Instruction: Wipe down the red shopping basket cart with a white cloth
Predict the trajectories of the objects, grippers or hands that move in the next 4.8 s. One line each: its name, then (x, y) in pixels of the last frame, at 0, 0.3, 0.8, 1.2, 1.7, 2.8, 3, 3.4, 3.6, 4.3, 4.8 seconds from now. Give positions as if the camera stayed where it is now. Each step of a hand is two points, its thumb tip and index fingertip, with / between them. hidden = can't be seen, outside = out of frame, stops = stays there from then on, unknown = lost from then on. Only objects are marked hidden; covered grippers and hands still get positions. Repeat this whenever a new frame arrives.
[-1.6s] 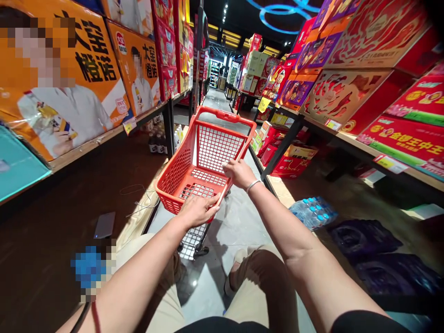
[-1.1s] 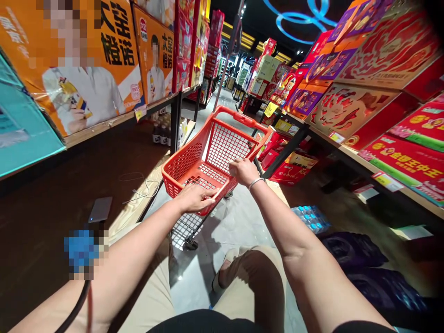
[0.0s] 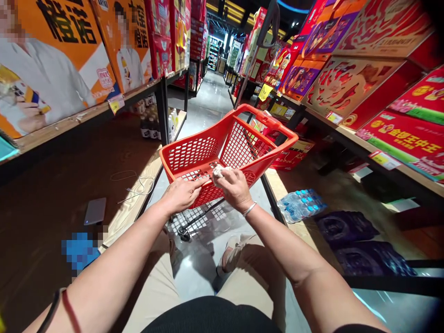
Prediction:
white cloth: (219, 172) (253, 154) (251, 152) (223, 163) (231, 176) (233, 187) (229, 193) (256, 173) (257, 169) (245, 170) (264, 161)
left hand: (200, 188)/(208, 179) (201, 187)/(210, 180) (204, 182)/(213, 171) (208, 185)/(214, 171) (211, 190)/(212, 172) (195, 188)/(201, 175) (199, 191)/(203, 177) (207, 191)/(209, 169) (209, 195)/(211, 173) (209, 193)/(210, 180) (209, 184)/(210, 181)
right hand: (223, 181)/(216, 178) (252, 164)/(247, 159) (251, 154)/(248, 150) (231, 175)/(221, 168) (226, 182)/(227, 175) (230, 189)/(231, 184) (224, 192)/(231, 186) (253, 178)/(257, 173) (251, 175)/(253, 165) (245, 178)/(241, 168) (259, 169)/(256, 160)

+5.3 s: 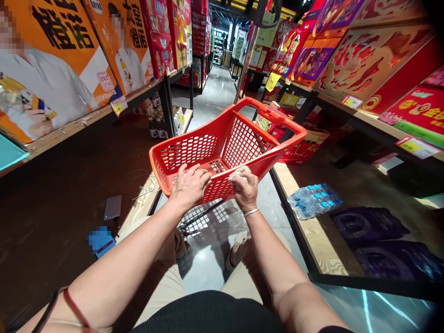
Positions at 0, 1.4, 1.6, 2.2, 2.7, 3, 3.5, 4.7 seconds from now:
white cloth: (237, 176) (254, 172) (275, 159) (276, 139) (247, 153) (274, 148) (295, 151) (271, 162)
left hand: (208, 180)/(212, 177) (207, 175)/(206, 173) (222, 174)/(217, 167) (218, 168)/(224, 167) (218, 168)/(223, 168) (225, 168)/(225, 170) stops
right hand: (237, 182)/(233, 178) (251, 176)/(253, 170) (269, 164)/(275, 157) (272, 148)/(268, 140) (247, 158)/(242, 157) (276, 157)/(270, 147) (290, 159)/(287, 147) (272, 171)/(271, 162)

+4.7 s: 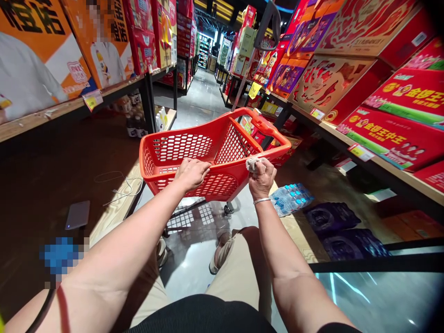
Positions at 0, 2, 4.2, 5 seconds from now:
white cloth: (253, 165) (232, 191) (266, 150) (275, 149)
left hand: (209, 170)/(209, 171) (207, 168)/(207, 170) (202, 169)/(201, 171) (200, 169)/(199, 169)
right hand: (253, 173)/(253, 164) (237, 181)/(244, 180) (270, 155)/(264, 150) (279, 155)/(273, 148)

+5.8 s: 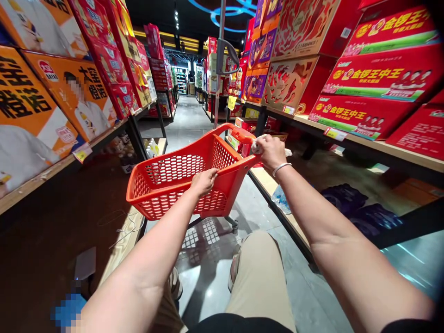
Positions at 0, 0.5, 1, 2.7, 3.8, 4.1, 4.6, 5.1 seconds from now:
white cloth: (257, 147) (239, 160) (224, 189) (227, 201) (253, 155) (219, 169) (250, 156) (240, 160)
left hand: (217, 174)/(219, 174) (213, 173)/(212, 174) (213, 172)/(212, 174) (210, 172)/(210, 173) (210, 175)/(210, 178) (209, 174)/(208, 177) (209, 175)/(209, 175) (223, 172)/(223, 165)
right hand: (258, 150)/(253, 147) (237, 171)/(231, 167) (223, 197)/(219, 198) (228, 195)/(234, 188) (255, 166)/(247, 156) (222, 172)/(214, 169) (254, 164)/(245, 156) (249, 169)/(236, 161)

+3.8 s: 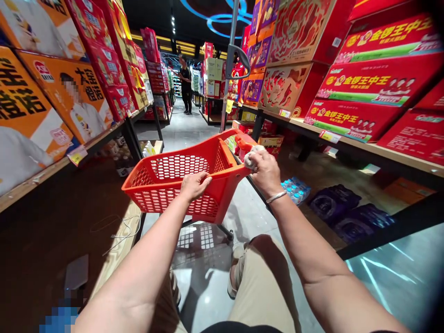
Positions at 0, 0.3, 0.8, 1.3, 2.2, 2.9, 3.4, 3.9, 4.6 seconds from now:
red shopping basket cart: (194, 180) (193, 182) (191, 182) (191, 179) (189, 183) (190, 184) (187, 190) (190, 186) (194, 185)
white cloth: (253, 157) (220, 171) (250, 158) (240, 162) (245, 159) (216, 169) (212, 175) (239, 170) (247, 169)
left hand: (210, 178)/(210, 180) (209, 176)/(208, 179) (209, 177)/(209, 177) (223, 173)/(223, 167) (226, 178)/(230, 166) (195, 182)/(199, 181) (198, 187)/(201, 187) (195, 185)/(198, 187) (217, 182)/(218, 180)
right hand: (255, 167)/(247, 158) (222, 174)/(215, 171) (254, 166)/(245, 158) (250, 170)/(237, 163) (242, 173)/(234, 166) (221, 173)/(217, 170) (218, 180)/(211, 181) (246, 174)/(236, 175) (254, 173)/(244, 172)

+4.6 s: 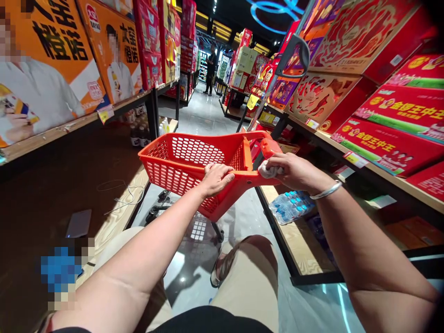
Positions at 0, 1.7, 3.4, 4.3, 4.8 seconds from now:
red shopping basket cart: (210, 171) (217, 169) (212, 166) (218, 171) (220, 172)
white cloth: (268, 169) (255, 157) hidden (245, 175) (263, 160)
left hand: (233, 175)/(234, 172) (234, 183)/(223, 171) (226, 175)/(227, 170) (222, 169)/(218, 175) (224, 176)/(215, 177)
right hand: (275, 175)/(264, 171) (254, 161)/(251, 161) (247, 157)/(251, 154) (238, 194)/(237, 200) (264, 171)/(258, 167)

